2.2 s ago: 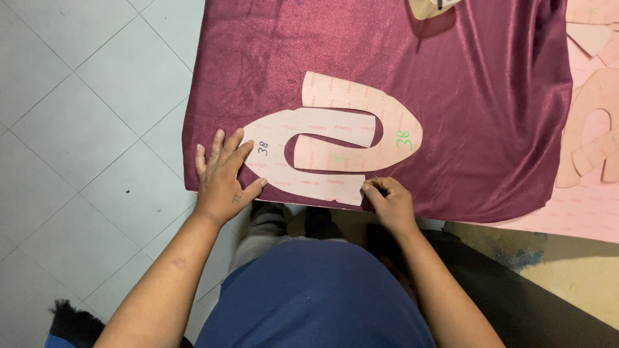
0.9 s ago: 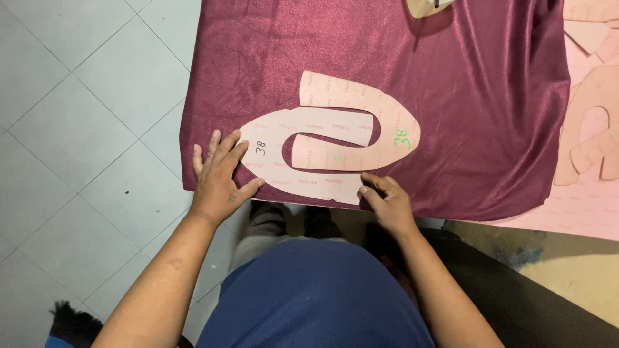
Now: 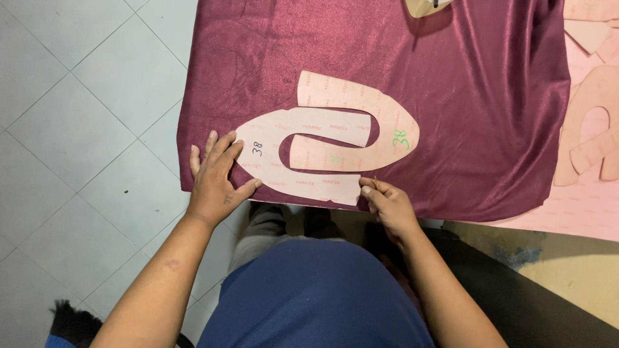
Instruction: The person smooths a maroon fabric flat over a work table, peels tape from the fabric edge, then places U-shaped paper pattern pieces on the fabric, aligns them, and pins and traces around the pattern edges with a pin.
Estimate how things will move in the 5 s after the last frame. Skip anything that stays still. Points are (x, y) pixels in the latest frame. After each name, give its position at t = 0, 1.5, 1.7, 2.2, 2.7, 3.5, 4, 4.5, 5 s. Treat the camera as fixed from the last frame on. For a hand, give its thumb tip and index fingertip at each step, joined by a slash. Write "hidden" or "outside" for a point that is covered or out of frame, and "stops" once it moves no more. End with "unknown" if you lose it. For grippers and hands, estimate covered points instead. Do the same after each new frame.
thin brass-colored tracing pin: (374, 183) (376, 185) (376, 185) (375, 186) (376, 181) (415, 149) (398, 145) (370, 120) (370, 119)
left hand: (262, 183)/(241, 144) (271, 187)/(244, 139) (271, 187)/(244, 139) (269, 186)/(250, 140) (263, 183)/(259, 139) (289, 168)/(286, 133) (287, 167)/(284, 133) (287, 171)/(257, 136) (290, 193)/(238, 143)
right hand: (363, 187)/(357, 180) (364, 186)/(359, 181) (364, 186)/(359, 181) (365, 189)/(359, 181) (365, 183)/(360, 178) (397, 154)/(417, 127) (388, 143)/(391, 128) (360, 127)/(357, 109) (359, 128)/(358, 110)

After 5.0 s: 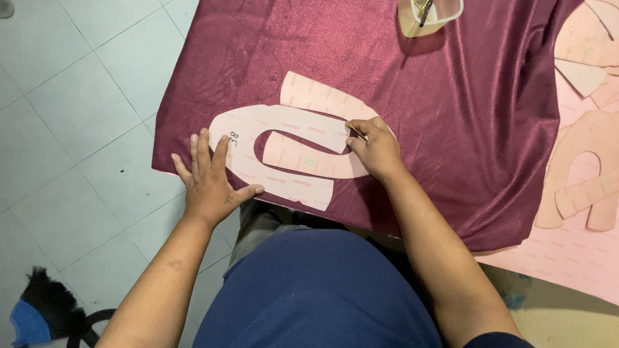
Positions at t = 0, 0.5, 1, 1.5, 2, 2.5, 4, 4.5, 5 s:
left hand: (266, 191)/(223, 135) (268, 189)/(223, 135) (267, 190)/(225, 135) (263, 190)/(222, 136) (239, 140)/(205, 119) (245, 140)/(205, 116) (245, 142)/(216, 116) stops

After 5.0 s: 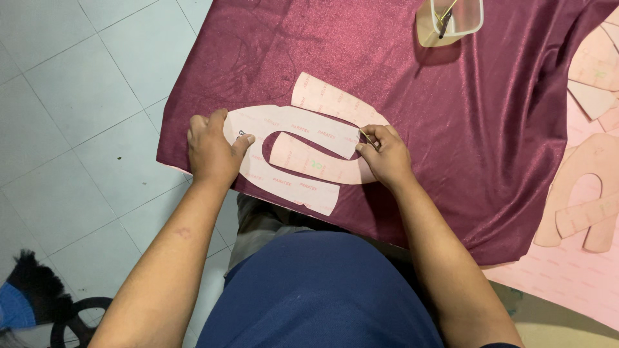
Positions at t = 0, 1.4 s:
thin brass-colored tracing pin: (368, 136) (383, 138)
left hand: (253, 141)/(224, 112) (265, 143)/(261, 132)
right hand: (356, 144)/(361, 130) (373, 140)/(373, 136)

